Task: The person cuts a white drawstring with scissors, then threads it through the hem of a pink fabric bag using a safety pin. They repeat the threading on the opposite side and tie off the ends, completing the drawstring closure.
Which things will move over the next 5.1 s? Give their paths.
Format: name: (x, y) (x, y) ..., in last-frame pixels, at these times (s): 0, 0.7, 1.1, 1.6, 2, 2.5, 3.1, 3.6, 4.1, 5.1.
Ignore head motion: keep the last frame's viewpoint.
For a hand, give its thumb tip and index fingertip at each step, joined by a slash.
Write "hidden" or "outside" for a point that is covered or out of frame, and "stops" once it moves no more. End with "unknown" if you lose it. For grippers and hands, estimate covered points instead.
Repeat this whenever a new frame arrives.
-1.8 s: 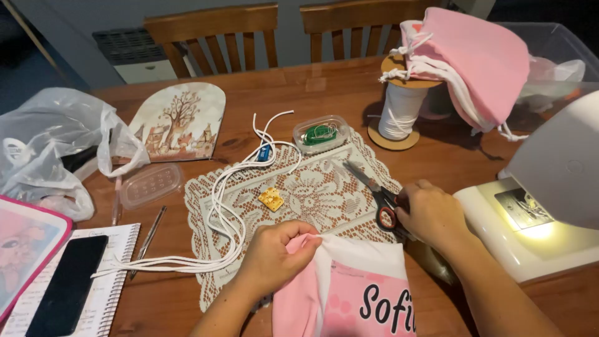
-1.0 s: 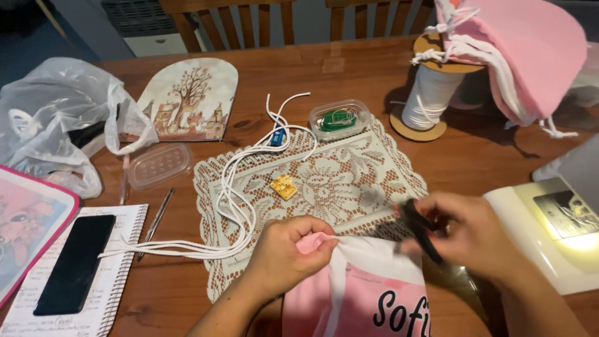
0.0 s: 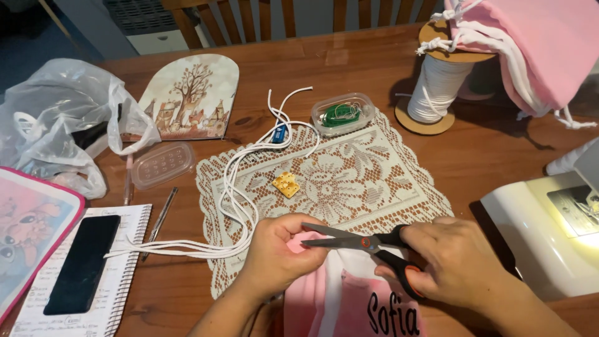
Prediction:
black and red scissors: (370, 243) (371, 248) (373, 248) (395, 238) (369, 246) (370, 245) (364, 246) (439, 257) (410, 195) (409, 220)
pink fabric bag printed Sofia: (352, 294) (347, 297) (348, 297) (367, 302) (369, 302) (359, 298) (350, 299) (378, 323) (365, 320) (359, 293)
left hand: (322, 249)/(332, 234) (323, 253)/(332, 241) (333, 246)/(333, 243) (352, 259)/(350, 250) (346, 261)/(352, 248) (338, 255)/(342, 241) (332, 244)/(331, 239) (336, 323)/(313, 307) (386, 260)/(384, 259) (351, 245)/(350, 243)
right hand: (404, 265)/(420, 254) (379, 283)/(418, 261) (379, 279)/(417, 263) (365, 264)/(383, 254) (372, 284)/(400, 252) (409, 272)/(416, 247) (366, 278)/(406, 259) (404, 301)/(411, 286) (375, 264)/(378, 213) (385, 249)/(387, 226)

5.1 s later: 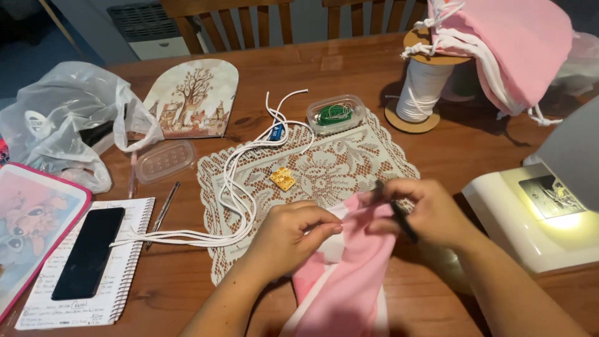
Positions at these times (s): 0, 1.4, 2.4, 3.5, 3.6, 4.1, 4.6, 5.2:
black and red scissors: (391, 206) (357, 214) (353, 211) (366, 210) (359, 212) (358, 210) (351, 210) (395, 167)
left hand: (338, 227)/(337, 226) (324, 221)/(327, 213) (320, 215)/(316, 209) (333, 225)/(331, 217) (335, 225)/(336, 211) (326, 218)/(327, 206) (320, 208)/(316, 199) (330, 216)/(329, 215)
right hand: (370, 232)/(372, 212) (393, 225)/(399, 214) (372, 231)/(386, 221) (364, 239)/(384, 213) (365, 237)/(395, 217) (366, 234)/(398, 216) (352, 236)/(379, 223) (403, 198)/(426, 179)

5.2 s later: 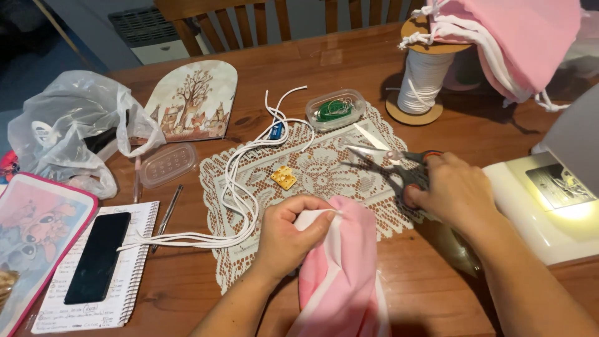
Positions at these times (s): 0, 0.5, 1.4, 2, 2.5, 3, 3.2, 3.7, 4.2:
black and red scissors: (397, 161) (399, 163) (408, 169) stops
pink fabric bag printed Sofia: (341, 271) (356, 273) (357, 285) (378, 278) (369, 275) (362, 245) (373, 253) (371, 263) (371, 263)
square yellow cracker: (284, 178) (284, 178) (284, 178) (278, 177) (298, 176) hidden hidden hidden hidden
left hand: (330, 215)/(329, 214) (360, 240)/(362, 236) (371, 263)/(364, 260) (380, 284)/(376, 276) (371, 257)/(368, 253) (296, 158)/(296, 157) (328, 170)/(316, 159) (209, 191)/(208, 182) (158, 239)/(166, 230)
right hand: (406, 193)/(430, 172) (418, 180)/(434, 178) (343, 175)/(347, 162) (285, 188)/(276, 171) (309, 178)/(316, 171) outside outside (373, 289)/(375, 269) (294, 245)/(300, 225)

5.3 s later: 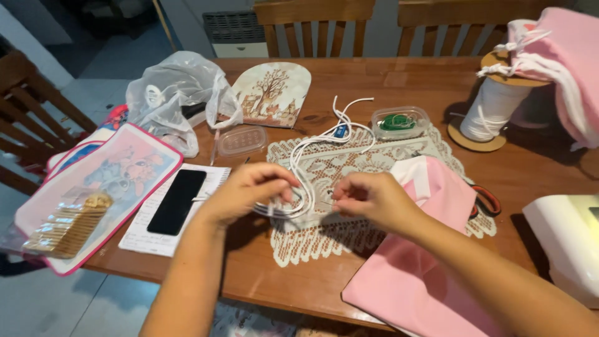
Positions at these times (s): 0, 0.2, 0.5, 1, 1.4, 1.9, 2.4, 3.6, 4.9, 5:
white drawstring cord: (290, 212) (341, 220) (371, 197) (368, 198) (364, 213) (364, 216) (364, 220) (368, 227) (374, 222) (375, 222)
metal safety pin: hidden hidden hidden hidden (374, 229) (376, 228) (387, 216) (394, 198) (388, 203) (388, 203)
left hand: (286, 184)/(297, 182) (344, 201)/(354, 196) (365, 191)/(370, 183) (363, 188)/(368, 180) (368, 187)/(371, 181) (373, 198)/(375, 189) (364, 190)/(363, 183) (377, 203)/(380, 198) stops
right hand: (335, 210)/(336, 204) (360, 228)/(363, 218) (379, 227)/(384, 219) (370, 234)/(376, 230) (373, 234)/(378, 229) (375, 233)/(380, 229) (391, 214)/(392, 211) (393, 211)/(392, 206) (388, 215)/(388, 210) (388, 215)/(388, 210)

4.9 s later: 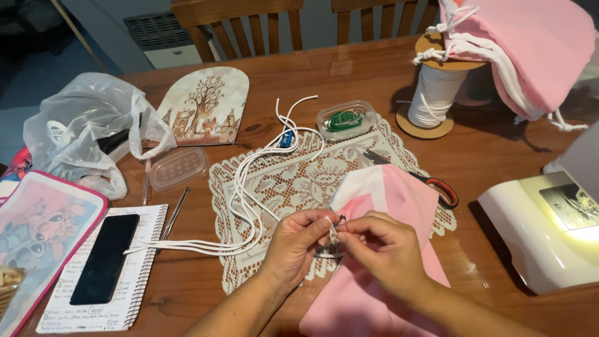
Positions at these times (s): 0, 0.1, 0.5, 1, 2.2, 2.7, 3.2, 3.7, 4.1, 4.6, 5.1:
pink fabric bag printed Sofia: (374, 271) (374, 271) (374, 271) (374, 271) (374, 271) (374, 271) (397, 287) outside (440, 321) (417, 258) (419, 251)
white drawstring cord: (329, 245) (330, 245) (330, 249) (331, 253) (346, 234) (404, 254) (407, 315) outside (505, 303) (465, 252) (489, 277)
metal safety pin: (340, 222) (340, 222) (345, 221) (338, 234) hidden hidden hidden hidden (451, 217) (418, 178) (394, 171)
left hand: (330, 222)/(333, 217) (328, 220)/(332, 216) (335, 226)/(338, 223) (338, 244)/(343, 232) (350, 243)/(351, 225) (314, 200)/(320, 196) (347, 173)/(347, 171) (422, 203)/(424, 204) (378, 221)/(377, 205) (379, 193)/(380, 181) (378, 182)/(379, 172)
right hand: (342, 237)/(341, 231) (341, 237)/(341, 230) (340, 235)/(352, 228) (343, 247)/(350, 243) (377, 217)/(373, 220) unknown

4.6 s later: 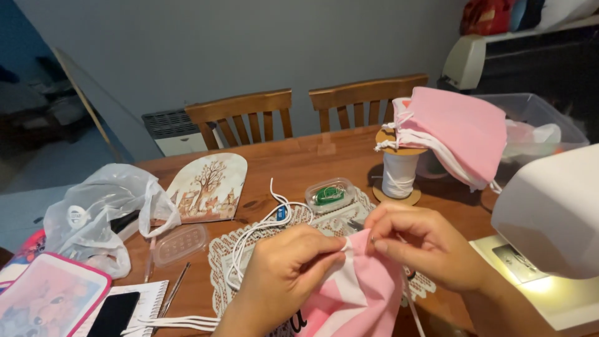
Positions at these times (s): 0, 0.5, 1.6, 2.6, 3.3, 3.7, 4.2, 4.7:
pink fabric bag printed Sofia: (354, 295) (355, 287) (354, 300) (354, 308) (362, 317) (362, 309) stops
white drawstring cord: (410, 300) (429, 319) (413, 312) (401, 315) (405, 328) stops
metal safety pin: (371, 243) (353, 239) (351, 252) hidden hidden hidden hidden hidden
left hand: (343, 256)/(343, 247) (342, 248)/(342, 240) (346, 261)/(341, 264) (353, 286)/(351, 276) (356, 307)/(343, 268) (349, 291)/(341, 257) (348, 292)/(342, 285) (351, 295)/(345, 297)
right hand: (375, 243)/(373, 256) (379, 239)/(363, 225) (357, 257)/(351, 253) (361, 288)/(361, 269) (365, 313)/(354, 297) (359, 300)/(357, 286) (370, 308)/(360, 288) (372, 311)/(357, 294)

